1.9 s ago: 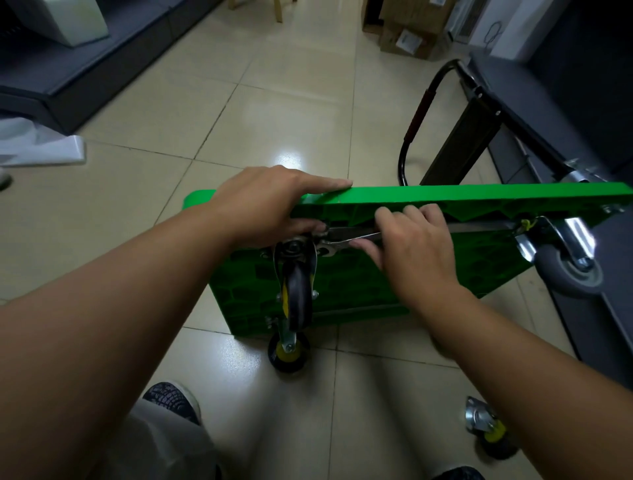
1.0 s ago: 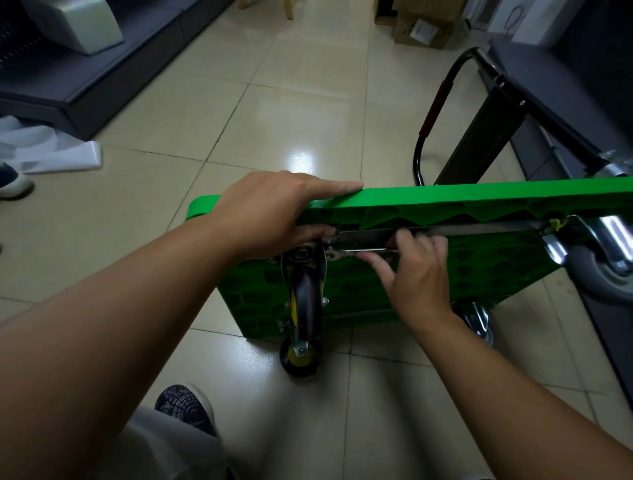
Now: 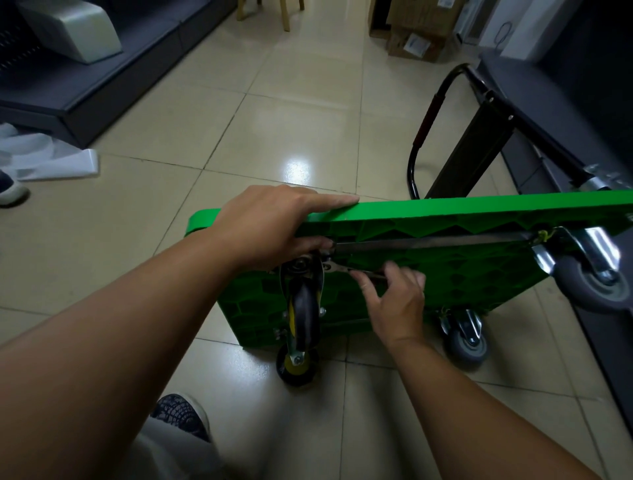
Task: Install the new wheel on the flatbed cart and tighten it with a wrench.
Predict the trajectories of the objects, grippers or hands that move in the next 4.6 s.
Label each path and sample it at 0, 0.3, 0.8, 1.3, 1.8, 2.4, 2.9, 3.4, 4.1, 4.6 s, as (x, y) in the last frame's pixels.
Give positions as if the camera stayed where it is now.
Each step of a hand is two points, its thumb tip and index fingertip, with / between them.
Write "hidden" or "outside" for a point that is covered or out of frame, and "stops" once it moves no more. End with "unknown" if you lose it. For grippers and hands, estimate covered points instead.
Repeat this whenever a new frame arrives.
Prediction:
green flatbed cart: (401, 255) (403, 264) (377, 275) (372, 283) (378, 284) (372, 286) (377, 285) (371, 288) (370, 287) (375, 283)
silver open-end wrench: (358, 271) (361, 275) (420, 253) (353, 216) (346, 216) (344, 225) (280, 224) (286, 226) (304, 228) (314, 223)
left hand: (332, 236)/(359, 185) (330, 237)/(356, 182) (289, 235)/(305, 188) (281, 232)/(300, 185) (279, 227)/(300, 182) (267, 231)/(290, 191) (237, 230)/(274, 198) (247, 224)/(273, 196) (233, 222)/(270, 193) (230, 220)/(269, 192)
right hand: (356, 270)/(378, 284) (367, 279)/(376, 292) (418, 247)/(446, 254) (354, 203)/(376, 180) (349, 197)/(363, 180) (345, 207)/(362, 190) (276, 199)/(302, 183) (285, 206)/(317, 195) (303, 223)/(333, 210) (331, 200)/(367, 198)

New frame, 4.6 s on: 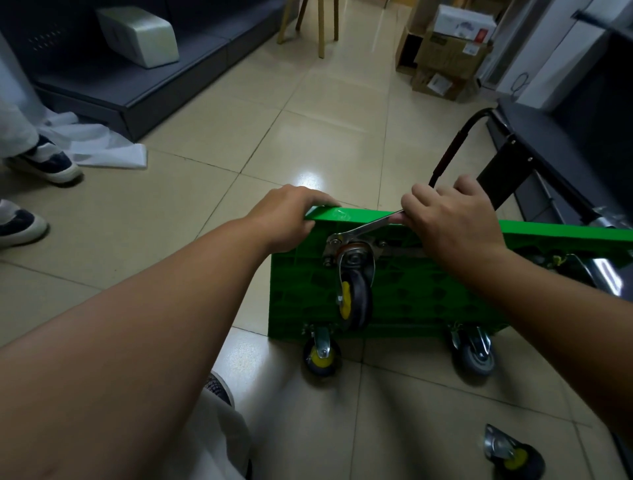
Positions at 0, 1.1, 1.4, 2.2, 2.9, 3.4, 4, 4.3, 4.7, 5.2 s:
silver open-end wrench: (376, 225) (317, 319) (319, 301) (319, 290) (316, 288) (312, 285) (306, 279) (308, 277) (303, 274) (315, 392)
left hand: (304, 215)/(337, 197) (326, 224)/(342, 204) (336, 228)/(343, 207) (346, 213)/(340, 207) stops
right hand: (395, 207)/(422, 209) (316, 346)/(307, 338) (316, 311)/(306, 325) (317, 296)/(303, 306) (312, 288)/(299, 290) (306, 289)/(300, 284) (304, 279)/(278, 292) (306, 267)/(285, 280) (284, 264)/(268, 275) (323, 397)/(321, 397)

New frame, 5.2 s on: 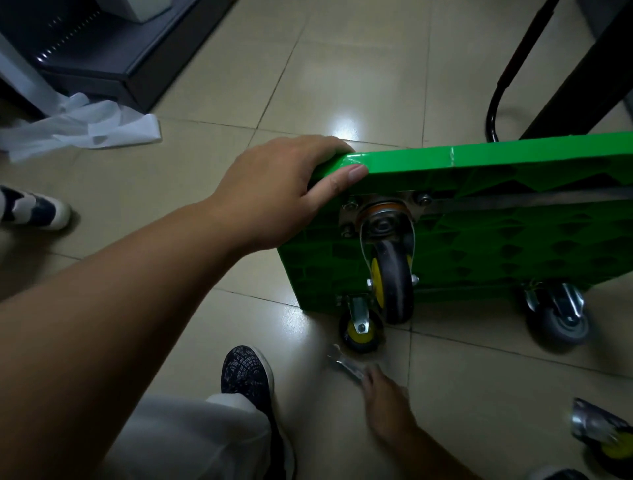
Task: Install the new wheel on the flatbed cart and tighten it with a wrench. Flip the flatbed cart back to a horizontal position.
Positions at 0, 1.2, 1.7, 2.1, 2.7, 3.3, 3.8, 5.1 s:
green flatbed cart: (480, 228) (467, 226) (496, 230) (491, 229) (555, 247) stops
silver open-end wrench: (356, 370) (382, 387) stops
left hand: (358, 161)/(352, 152) (349, 154)/(346, 141) (410, 174)/(385, 140) (372, 178)/(367, 137) outside unknown
right hand: (366, 376)/(363, 375) (392, 392)/(392, 383) (429, 391)/(435, 371) (429, 161)/(445, 149) (388, 13)/(414, 10) unknown

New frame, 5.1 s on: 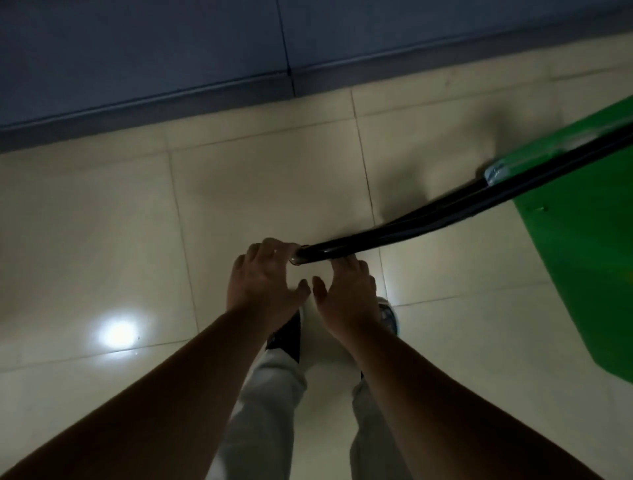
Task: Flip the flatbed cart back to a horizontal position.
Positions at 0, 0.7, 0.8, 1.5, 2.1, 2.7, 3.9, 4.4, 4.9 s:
green flatbed cart: (589, 247) outside outside outside outside (588, 381) (338, 456) (359, 457) (418, 455)
left hand: (303, 280)/(296, 245) outside outside outside unknown
right hand: (319, 276)/(327, 255) (370, 355)/(396, 323) (413, 361)/(420, 347) outside unknown

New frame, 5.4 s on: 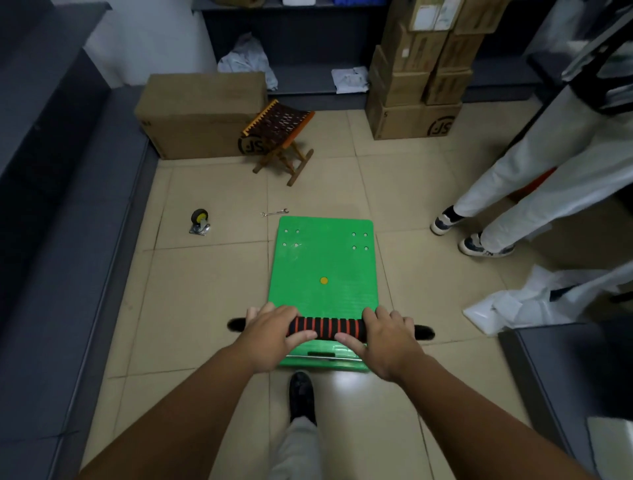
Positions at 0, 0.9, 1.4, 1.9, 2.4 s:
green flatbed cart: (323, 281) (324, 166) (323, 217) (335, 349) outside
left hand: (319, 332)/(300, 328) (319, 192)/(306, 195) (317, 256)/(303, 257) (342, 408)/(321, 400) outside
right hand: (341, 334)/(365, 320) (337, 193)/(361, 197) (337, 260)/(363, 260) (367, 418)/(395, 391) outside

